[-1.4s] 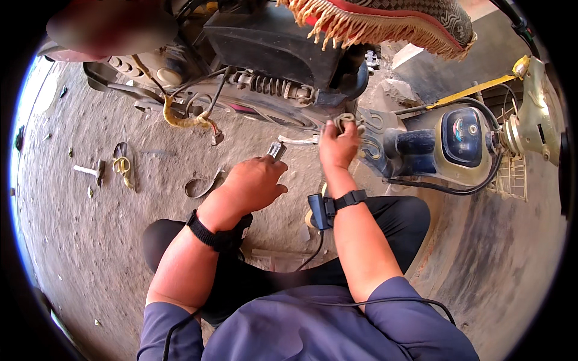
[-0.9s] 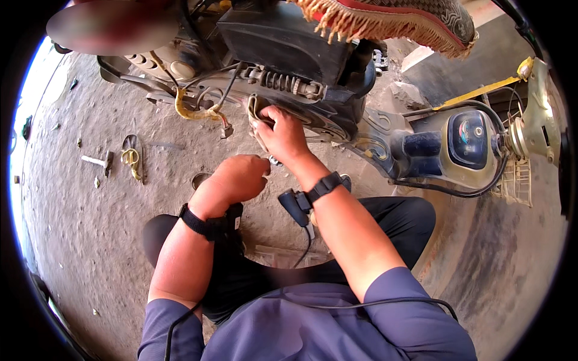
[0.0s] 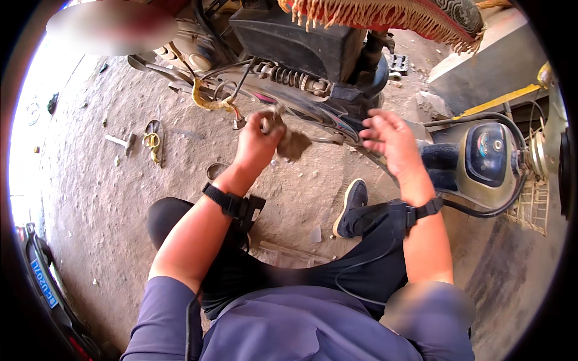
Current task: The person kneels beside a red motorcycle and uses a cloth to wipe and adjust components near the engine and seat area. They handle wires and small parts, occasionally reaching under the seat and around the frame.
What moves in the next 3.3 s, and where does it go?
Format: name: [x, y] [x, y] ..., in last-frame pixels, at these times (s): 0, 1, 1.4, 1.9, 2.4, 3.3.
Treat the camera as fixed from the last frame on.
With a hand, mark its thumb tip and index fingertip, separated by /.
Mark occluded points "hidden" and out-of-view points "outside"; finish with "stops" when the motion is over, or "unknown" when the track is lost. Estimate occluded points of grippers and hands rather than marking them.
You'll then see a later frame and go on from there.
brown wiping cloth: [286, 138] [259, 115] [247, 95] [249, 146] [236, 130] [233, 131]
yellow-taped wiring harness with connector: [209, 105] [209, 105] [209, 105] [209, 105] [199, 103] [190, 94]
left hand: [280, 129]/[271, 115] [295, 116]/[302, 97] [257, 114]/[246, 95] [225, 129]/[231, 130] [209, 108]/[213, 104] [198, 94]/[201, 96]
right hand: [376, 118]/[371, 113] [373, 110]/[366, 105] [372, 109]/[365, 107] [371, 108]/[366, 108] [369, 108]/[364, 110] [363, 107]/[358, 109]

